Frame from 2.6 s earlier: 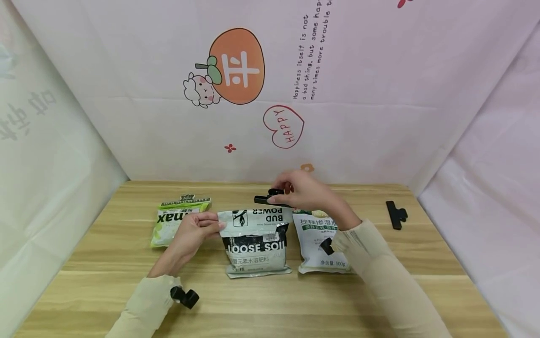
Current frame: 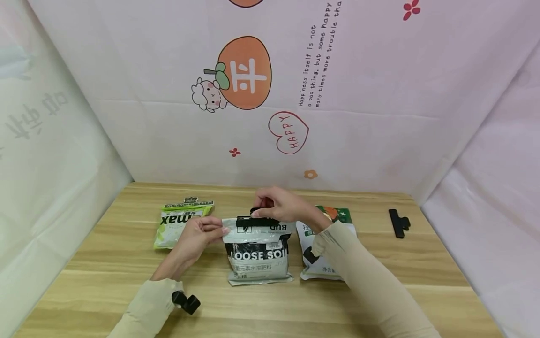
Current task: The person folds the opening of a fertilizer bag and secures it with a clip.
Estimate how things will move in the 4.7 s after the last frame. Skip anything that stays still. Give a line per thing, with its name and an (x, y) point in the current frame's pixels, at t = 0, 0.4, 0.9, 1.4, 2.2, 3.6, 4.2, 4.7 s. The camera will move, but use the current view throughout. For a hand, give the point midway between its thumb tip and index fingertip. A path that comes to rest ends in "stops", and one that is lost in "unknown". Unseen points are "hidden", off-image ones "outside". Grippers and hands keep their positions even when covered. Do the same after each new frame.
right hand: (261, 215) (263, 217) (262, 217) (260, 217) (276, 213) (288, 263) (281, 262) (279, 257)

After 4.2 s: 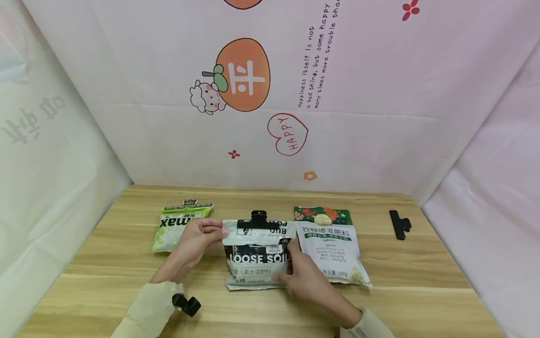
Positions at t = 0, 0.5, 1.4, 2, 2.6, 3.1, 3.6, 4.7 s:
black bag clip: (258, 222) (257, 216) (254, 203) stops
black and white Loose Soil bag: (257, 254) (257, 248) (255, 232) stops
left hand: (232, 230) (231, 221) (233, 206) (233, 205) (233, 208) (233, 207) (232, 205) (275, 214)
right hand: (280, 264) (278, 259) (277, 230) (276, 225) (275, 225) (275, 226) (277, 225) (324, 226)

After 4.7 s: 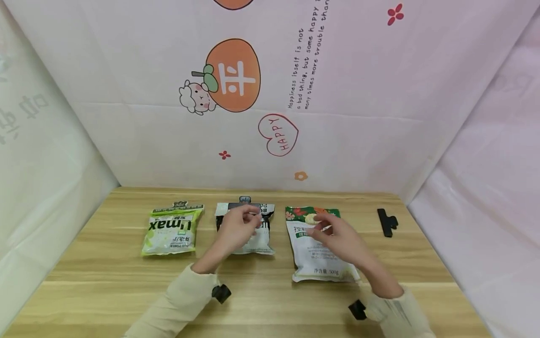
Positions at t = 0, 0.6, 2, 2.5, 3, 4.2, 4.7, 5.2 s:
white fertilizer bag with green top: (319, 243) (319, 243) (321, 245) (324, 241) (327, 237) (284, 238) (273, 249) (265, 255)
left hand: (267, 214) (297, 240) (312, 245) (309, 244) (311, 241) (262, 244) (252, 259) (242, 262)
right hand: (315, 225) (358, 229) (344, 243) (348, 241) (350, 237) (311, 238) (303, 255) (296, 258)

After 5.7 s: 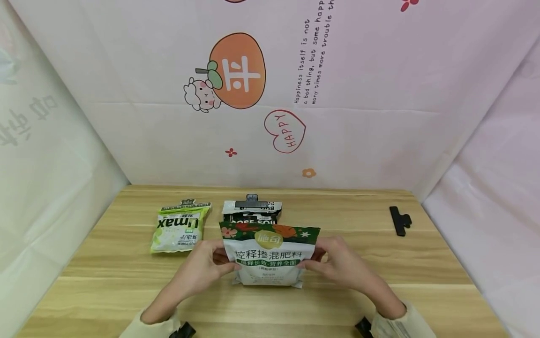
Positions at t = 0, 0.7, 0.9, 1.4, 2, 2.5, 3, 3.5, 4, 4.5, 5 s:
left hand: (245, 264) (254, 251) (256, 251) (251, 247) (250, 243) (248, 241) (239, 240) (237, 242) (237, 241) (243, 245) (246, 241)
right hand: (301, 258) (299, 257) (296, 252) (294, 248) (300, 251) (301, 246) (307, 239) (309, 245) (309, 247) stops

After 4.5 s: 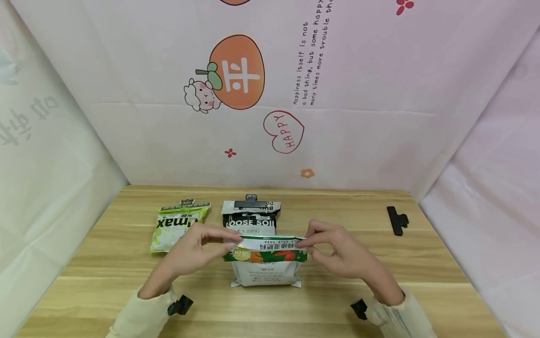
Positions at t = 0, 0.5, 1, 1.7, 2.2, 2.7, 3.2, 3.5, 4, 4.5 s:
right hand: (307, 249) (304, 247) (303, 239) (308, 243) (312, 243) (310, 240) (310, 235) (313, 230) (324, 222) (349, 210)

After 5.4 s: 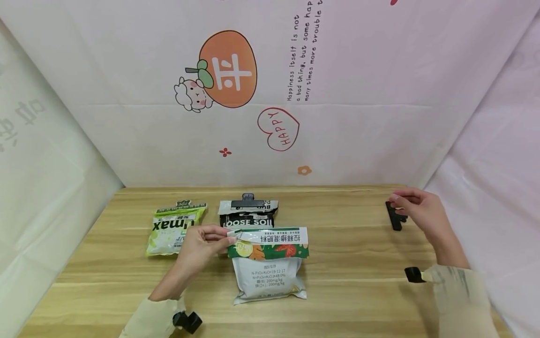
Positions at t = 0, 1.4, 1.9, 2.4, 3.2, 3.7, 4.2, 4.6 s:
black bag clip: (395, 217) (396, 215) (394, 215) (387, 209) (361, 196) (342, 193) (322, 202) (309, 207)
right hand: (397, 196) (405, 214) (403, 213) (399, 207) (368, 189) (349, 188) (326, 198) (314, 202)

